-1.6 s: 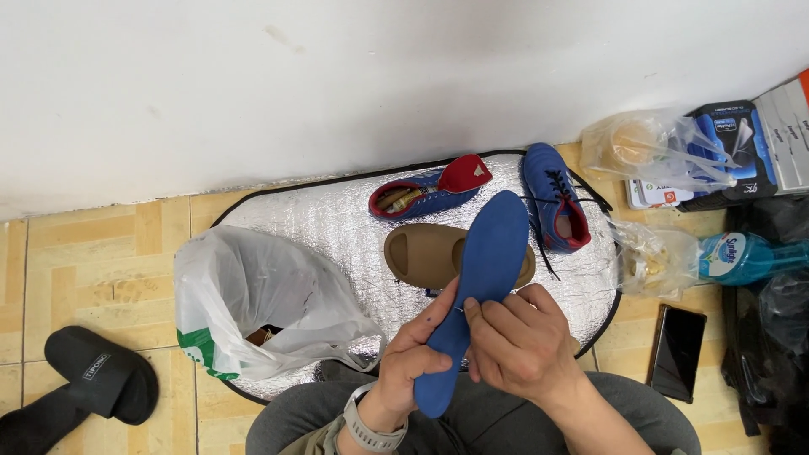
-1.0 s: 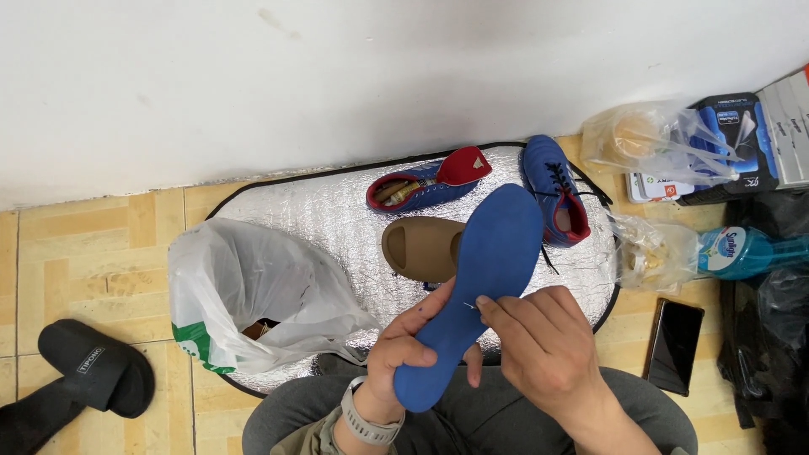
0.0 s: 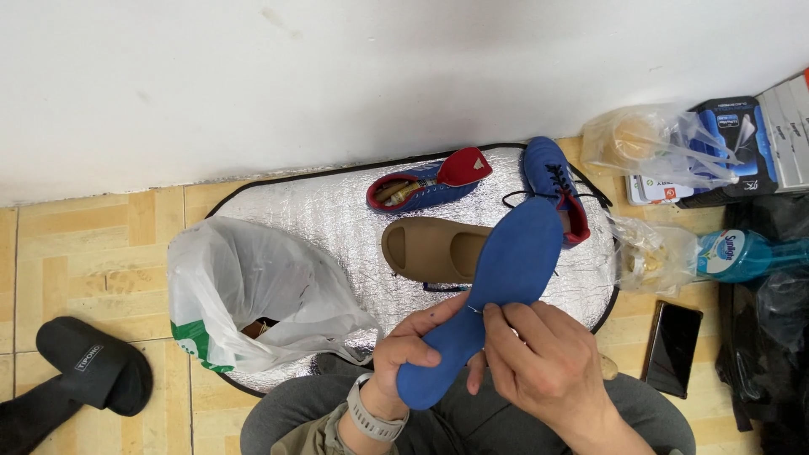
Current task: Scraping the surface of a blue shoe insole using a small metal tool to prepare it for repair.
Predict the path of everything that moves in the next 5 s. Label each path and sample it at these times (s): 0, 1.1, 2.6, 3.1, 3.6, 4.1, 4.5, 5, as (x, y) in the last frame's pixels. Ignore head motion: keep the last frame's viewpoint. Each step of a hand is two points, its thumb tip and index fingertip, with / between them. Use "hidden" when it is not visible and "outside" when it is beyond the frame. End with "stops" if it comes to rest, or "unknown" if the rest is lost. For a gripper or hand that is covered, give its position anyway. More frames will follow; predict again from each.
small metal scraping tool with wooden handle: (538, 340) (525, 337) (519, 330) stops
left hand: (430, 360)/(476, 293) (430, 366)/(474, 289) (440, 368)/(468, 284) stops
right hand: (492, 328)/(486, 314) (480, 327)/(476, 312) (480, 316)/(474, 307) (474, 322)/(468, 316) (475, 325)/(468, 311) (472, 325)/(466, 311) (470, 323)/(464, 311) (475, 318)/(470, 312)

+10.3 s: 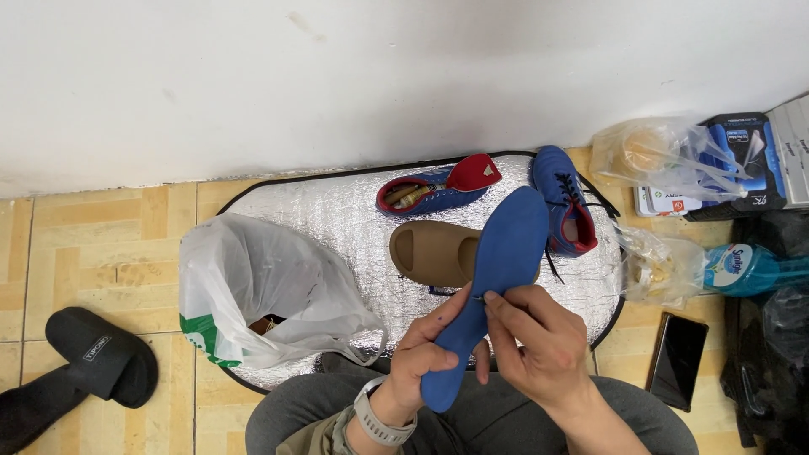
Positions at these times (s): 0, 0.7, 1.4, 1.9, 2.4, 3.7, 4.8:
right hand: (495, 313)/(487, 299) (488, 316)/(483, 309) (494, 318)/(487, 317) (494, 312)/(489, 301) (490, 319)/(482, 313) (492, 307)/(488, 301) (491, 306)/(487, 300)

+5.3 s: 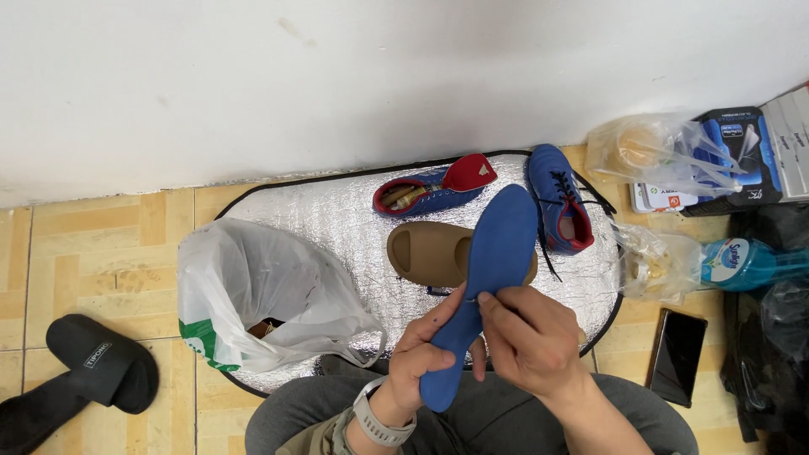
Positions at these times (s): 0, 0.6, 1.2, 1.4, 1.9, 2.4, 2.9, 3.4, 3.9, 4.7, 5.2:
left hand: (445, 364)/(476, 284) (438, 357)/(469, 284) (434, 352)/(464, 282) (436, 356)/(467, 281) stops
right hand: (487, 306)/(483, 303) (490, 308)/(486, 299) (475, 325)/(466, 310) (479, 315)/(473, 301) (473, 327)/(462, 312) (477, 311)/(471, 302) (477, 307)/(472, 301) (475, 310)/(468, 304) (475, 320)/(467, 309) (475, 325)/(465, 310) (479, 310)/(474, 298)

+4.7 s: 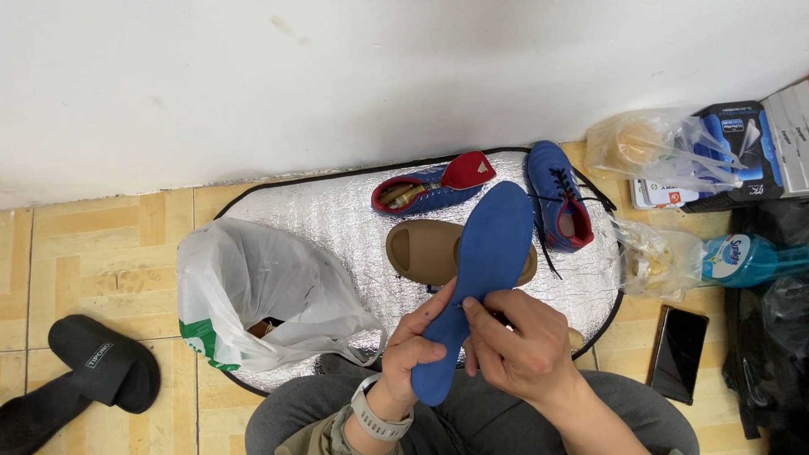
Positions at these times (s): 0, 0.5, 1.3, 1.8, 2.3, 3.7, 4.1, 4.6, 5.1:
small metal scraping tool with wooden handle: (516, 324) (518, 317) (516, 321) (518, 323) (516, 318) (550, 317) (517, 336) (518, 327) (505, 328)
left hand: (437, 357)/(464, 280) (438, 357)/(467, 279) (439, 356)/(465, 280) (439, 357)/(465, 281) (441, 358)/(467, 281) (420, 347)/(461, 284) stops
right hand: (474, 324)/(464, 309) (478, 309)/(472, 297) (477, 320)/(468, 307) (476, 322)/(467, 308) (480, 308)/(473, 300) (513, 309)/(499, 298) (473, 341)/(461, 328) (479, 311)/(475, 312) (468, 323)/(460, 315)

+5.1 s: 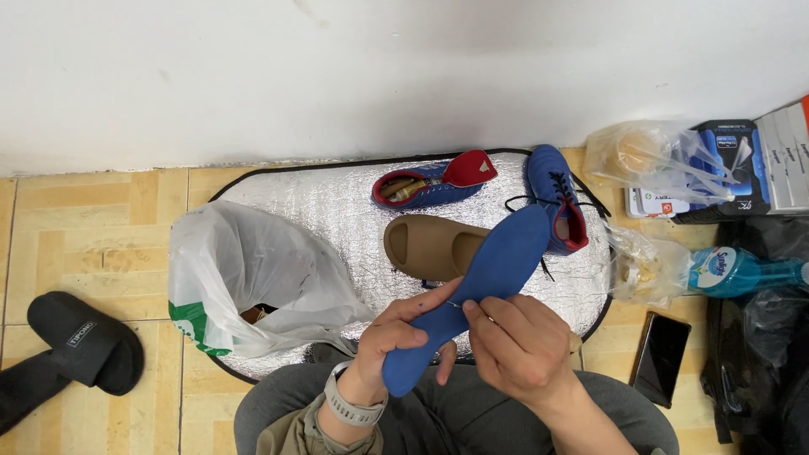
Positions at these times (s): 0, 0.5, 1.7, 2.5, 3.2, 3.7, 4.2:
right hand: (474, 319)/(467, 310) (471, 316)/(465, 313) (472, 315)/(468, 312) (474, 315)/(470, 309) (487, 304)/(484, 298) (486, 302)/(482, 298) (478, 318)/(473, 312)

